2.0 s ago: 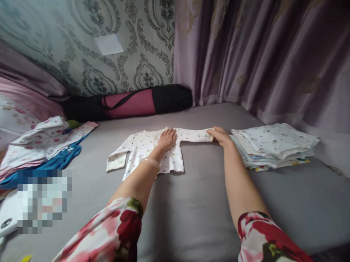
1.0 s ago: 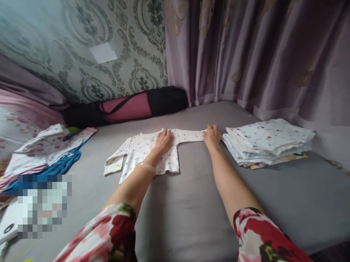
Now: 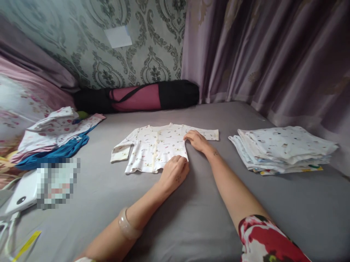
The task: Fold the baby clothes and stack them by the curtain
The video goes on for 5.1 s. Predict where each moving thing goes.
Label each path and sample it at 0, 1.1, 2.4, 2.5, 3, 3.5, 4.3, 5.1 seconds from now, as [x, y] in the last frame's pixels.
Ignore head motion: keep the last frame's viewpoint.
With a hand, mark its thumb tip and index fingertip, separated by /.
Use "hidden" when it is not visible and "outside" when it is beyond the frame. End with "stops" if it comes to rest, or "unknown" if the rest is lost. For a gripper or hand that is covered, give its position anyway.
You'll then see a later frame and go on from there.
left hand: [186, 164]/[186, 167] [145, 151]/[149, 150] [134, 136]/[136, 136] [138, 135]/[139, 137] [127, 138]/[126, 140] [105, 138]/[105, 139] [116, 151]/[117, 156] [131, 164]/[129, 169]
right hand: [188, 138]/[183, 140] [167, 150]/[168, 140] [142, 133]/[141, 130] [142, 133]/[141, 129] [140, 133]/[141, 129] [136, 136]/[140, 129] [147, 131]/[147, 128] [186, 157]/[189, 160]

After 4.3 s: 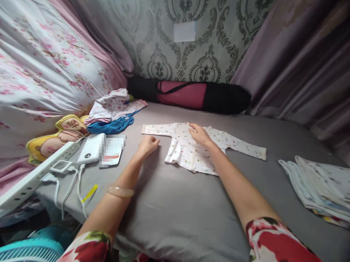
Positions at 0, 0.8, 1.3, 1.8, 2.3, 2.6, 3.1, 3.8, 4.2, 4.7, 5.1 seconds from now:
left hand: [158, 140]/[157, 145] [171, 156]/[168, 160] [166, 155]/[164, 154] [190, 171]/[187, 167] [195, 168]/[191, 171] [196, 167]/[196, 169] unknown
right hand: [190, 129]/[189, 126] [227, 168]/[229, 172] [229, 169]/[232, 171] [196, 169]/[195, 167] [202, 156]/[200, 161] [202, 156]/[200, 162] [173, 146]/[175, 137] [164, 180]/[165, 164] [174, 158]/[175, 149] [162, 160]/[167, 148] [167, 178]/[160, 168]

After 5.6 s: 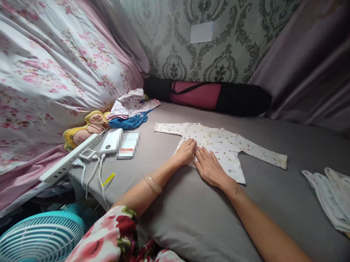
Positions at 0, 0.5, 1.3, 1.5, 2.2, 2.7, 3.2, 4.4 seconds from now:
left hand: [196, 149]/[197, 144] [194, 152]/[196, 146] [203, 171]/[206, 168] [205, 174]/[207, 174] [199, 159]/[197, 148] [204, 165]/[205, 153] [203, 166]/[208, 156] [195, 155]/[192, 145]
right hand: [195, 162]/[195, 150] [202, 157]/[199, 149] [208, 160]/[209, 166] [210, 155]/[214, 165] [205, 157]/[207, 147] [219, 150]/[225, 144] [227, 138]/[233, 134] [193, 127]/[195, 122]

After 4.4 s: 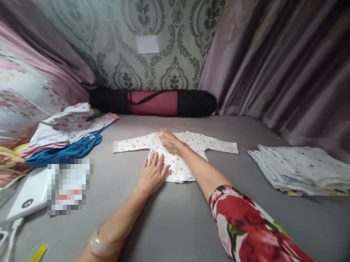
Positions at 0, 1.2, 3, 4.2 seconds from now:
left hand: [168, 166]/[163, 156] [195, 145]/[198, 141] [206, 149]/[204, 137] [176, 139]/[178, 133]
right hand: [160, 136]/[161, 130] [229, 146]/[229, 145] unknown

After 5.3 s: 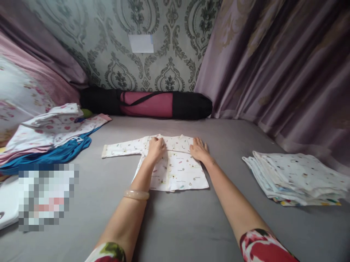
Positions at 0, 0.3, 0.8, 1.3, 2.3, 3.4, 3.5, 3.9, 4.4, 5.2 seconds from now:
left hand: [163, 144]/[164, 141] [159, 138]/[157, 134] [154, 139]/[152, 137] [151, 140]/[149, 139] [112, 145]/[105, 146] [113, 126]/[110, 128] [117, 125]/[115, 127] [130, 121]/[126, 125] [144, 126]/[148, 125] [147, 154]/[148, 143]
right hand: [191, 144]/[193, 138] [182, 143]/[188, 137] [176, 144]/[181, 137] [169, 146]/[171, 139] [155, 145]/[158, 138] [140, 153]/[144, 138] [138, 152]/[145, 137] [154, 137]/[154, 135] [174, 134]/[166, 139] [178, 145]/[176, 138]

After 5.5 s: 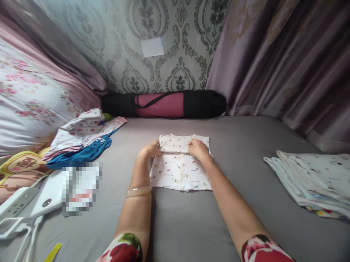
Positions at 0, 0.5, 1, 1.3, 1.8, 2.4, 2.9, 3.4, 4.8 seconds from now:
left hand: [160, 155]/[162, 147] [162, 155]/[160, 148] [163, 148]/[159, 143] [166, 141]/[167, 137] [172, 143]/[166, 138] [179, 145]/[176, 138] [175, 143]/[171, 138] [175, 145]/[170, 138] [165, 175]/[164, 162]
right hand: [191, 147]/[189, 146] [190, 146]/[187, 143] [191, 144]/[188, 143] [172, 148]/[174, 138] [174, 150]/[174, 141] unknown

